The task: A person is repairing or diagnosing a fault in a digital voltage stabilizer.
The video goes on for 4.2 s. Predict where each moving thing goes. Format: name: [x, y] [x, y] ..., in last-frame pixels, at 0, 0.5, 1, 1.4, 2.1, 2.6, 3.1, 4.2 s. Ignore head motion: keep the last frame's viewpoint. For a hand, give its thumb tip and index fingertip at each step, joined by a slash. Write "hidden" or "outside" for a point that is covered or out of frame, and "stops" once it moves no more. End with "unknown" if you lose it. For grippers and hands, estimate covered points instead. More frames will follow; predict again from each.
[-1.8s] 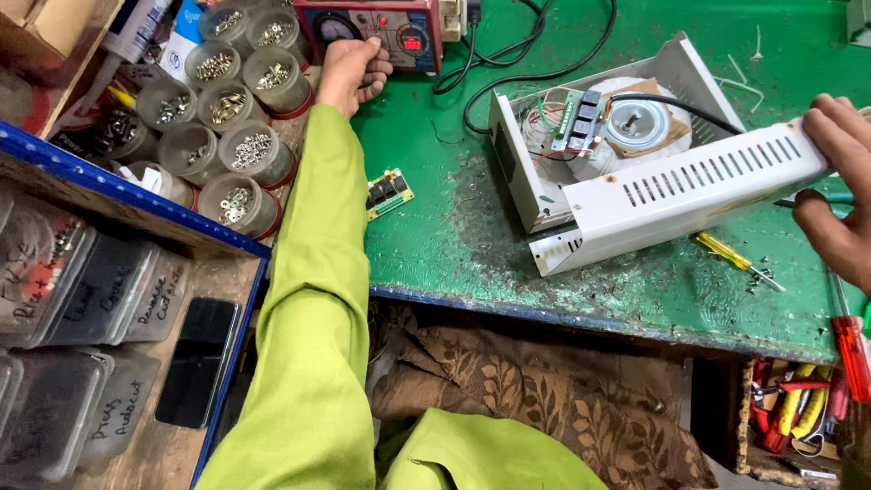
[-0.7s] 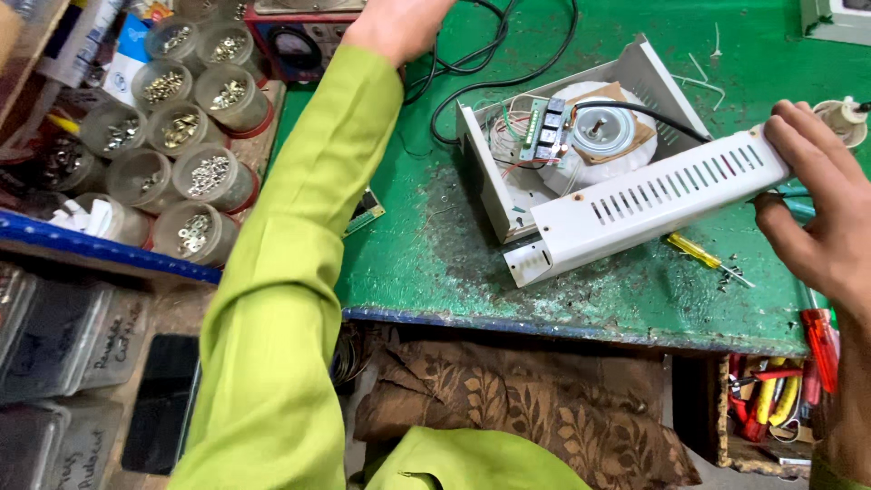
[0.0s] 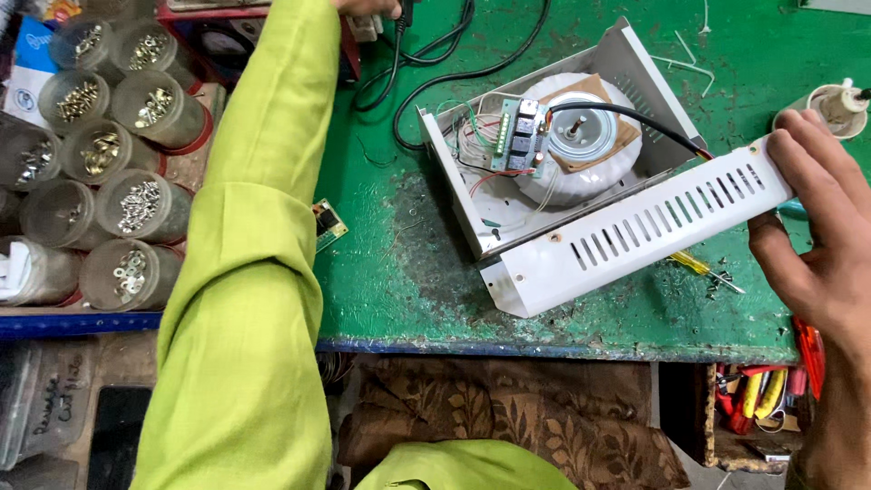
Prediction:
white vented metal cover: [646, 225] [666, 225] [672, 223] [694, 223] [726, 192] [727, 181] [708, 191] [708, 191]
stabilizer chassis with transformer: [561, 140] [561, 140] [575, 148] [586, 160] [546, 200] [559, 196] [554, 190] [554, 190]
green relay circuit board: [523, 136] [523, 136] [523, 136] [527, 152] [535, 229] [551, 230] [555, 222] [549, 222]
black sleeved connector cable: [629, 113] [629, 113] [629, 113] [643, 113] [600, 119] [585, 103] [572, 112] [572, 112]
right hand: [763, 216]/[776, 138] [761, 213]/[799, 144] [845, 175]/[823, 192] [848, 133]/[854, 154] [778, 25]/[754, 50] [731, 13]/[710, 42] [784, 48]/[796, 29] [555, 234]/[594, 175]

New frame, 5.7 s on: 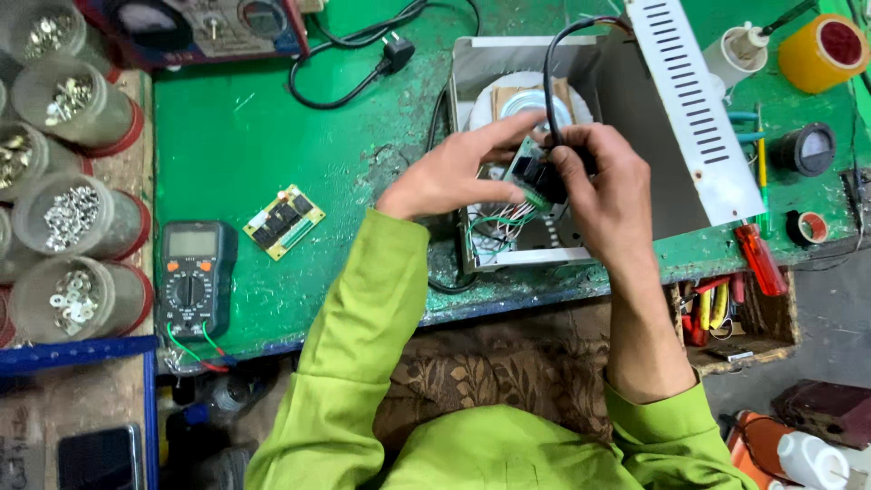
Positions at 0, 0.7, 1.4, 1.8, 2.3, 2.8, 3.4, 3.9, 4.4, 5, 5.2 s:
left hand: [532, 196]/[543, 105] [528, 208]/[544, 133] [530, 207]/[545, 133] [527, 205]/[541, 130] [526, 206]/[541, 132] [529, 211]/[544, 140] [525, 207]/[545, 137] [515, 194]/[528, 117] [515, 197]/[533, 107] [515, 209]/[538, 134] [521, 216]/[543, 138]
right hand: [561, 149]/[554, 139] [570, 147]/[560, 144] [571, 146]/[562, 144] [546, 160]/[554, 144] [555, 148]/[557, 145] [556, 152]/[569, 150] [580, 138]/[578, 116] [604, 174]/[605, 124] [567, 197]/[566, 157] [568, 181]/[560, 170] [572, 178]/[566, 175]

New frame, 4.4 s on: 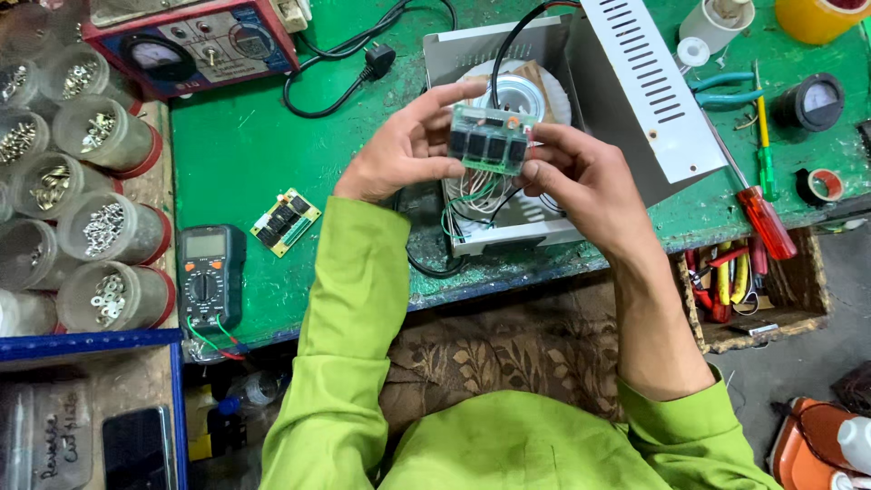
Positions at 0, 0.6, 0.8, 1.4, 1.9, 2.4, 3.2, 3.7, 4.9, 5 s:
left hand: [469, 172]/[481, 87] [472, 183]/[486, 110] [476, 189]/[490, 114] [446, 176]/[451, 132] [462, 173]/[469, 147] [468, 182]/[463, 179] [462, 177]/[456, 176] [459, 188]/[452, 188] [466, 188]/[465, 186] [468, 188]/[467, 185]
right hand: [524, 168]/[523, 132] [524, 153]/[518, 144] [529, 150]/[525, 149] [535, 139]/[531, 146] [496, 190]/[530, 90] [500, 174]/[521, 110] [514, 152]/[525, 91] [518, 160]/[516, 106] [526, 167]/[516, 107] [525, 168]/[515, 108]

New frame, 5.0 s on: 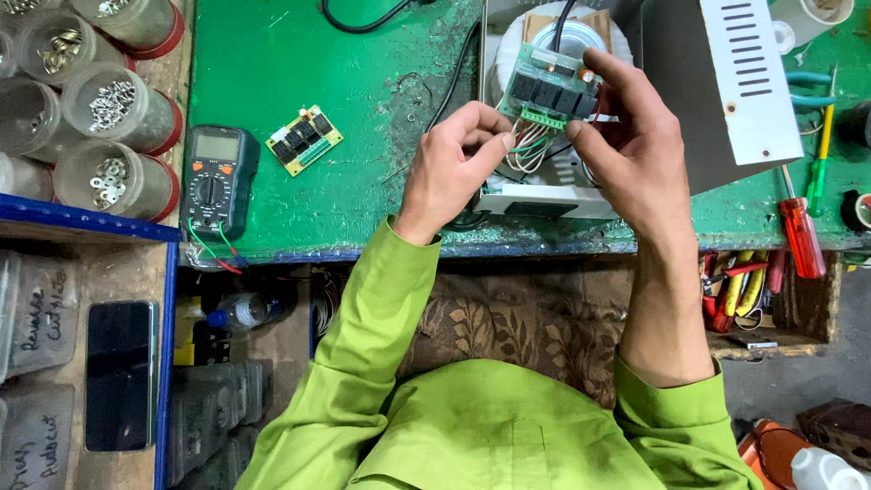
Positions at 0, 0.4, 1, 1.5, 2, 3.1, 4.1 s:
right hand: [578, 126]/[583, 54] [582, 125]/[586, 57] [582, 112]/[604, 53] [583, 113]/[607, 50] [584, 108]/[608, 47] [576, 110]/[603, 48] [572, 110]/[594, 50]

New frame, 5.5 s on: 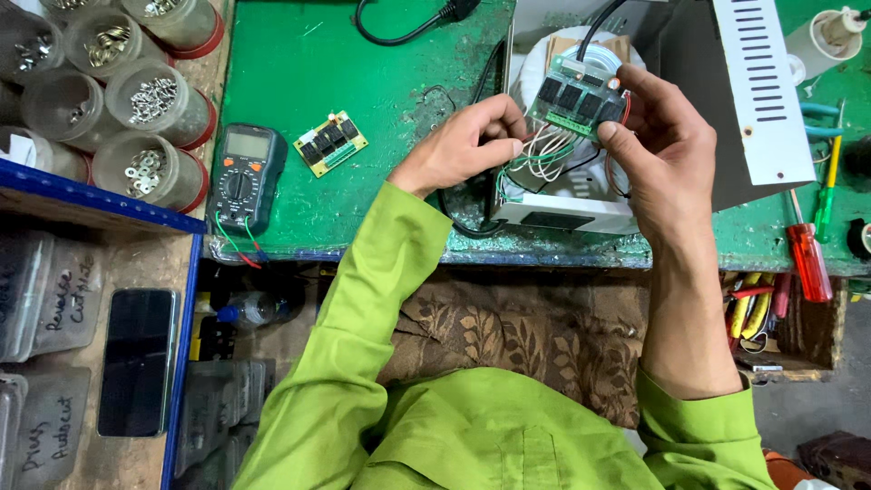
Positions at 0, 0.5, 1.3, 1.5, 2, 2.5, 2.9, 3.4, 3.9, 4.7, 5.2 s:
left hand: [519, 147]/[520, 140] [517, 149]/[518, 140] [516, 142]/[519, 135] [516, 143]/[525, 134] [515, 140]/[523, 133] [517, 142]/[530, 138] [517, 141]/[530, 136] [513, 139]/[530, 124] [504, 125]/[507, 116] [510, 134]/[514, 133] [508, 123]/[506, 122]
right hand: [598, 125]/[623, 71] [596, 127]/[621, 71] [597, 127]/[624, 70] [596, 125]/[624, 70] [596, 126]/[625, 70] [598, 126]/[622, 70] [597, 124]/[624, 69] [597, 116]/[621, 49] [603, 116]/[633, 53] [606, 113]/[637, 50] [605, 113]/[639, 49]

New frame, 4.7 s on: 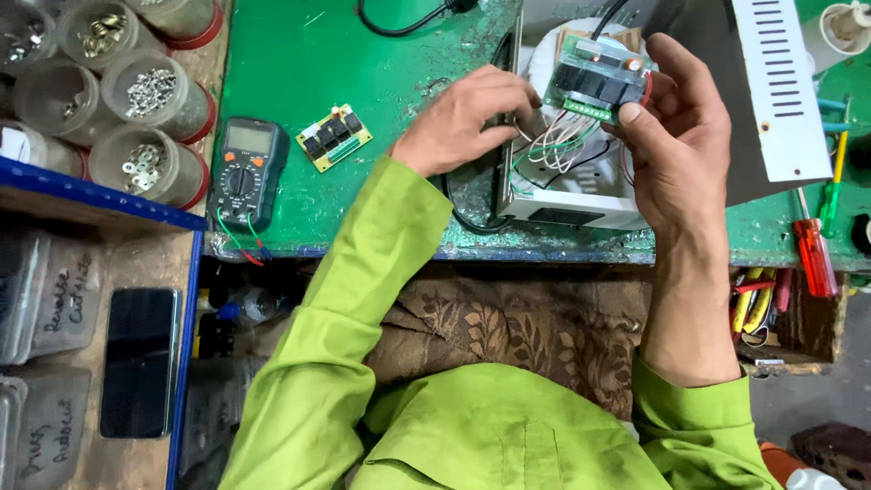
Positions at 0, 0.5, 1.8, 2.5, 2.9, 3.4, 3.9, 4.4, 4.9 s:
left hand: [520, 129]/[524, 128] [519, 117]/[517, 115] [525, 113]/[524, 114] [519, 124]/[539, 129] [518, 135]/[553, 137] [556, 138]/[559, 129] [558, 132]/[559, 118] [567, 121]/[551, 106] [562, 119]/[548, 127]

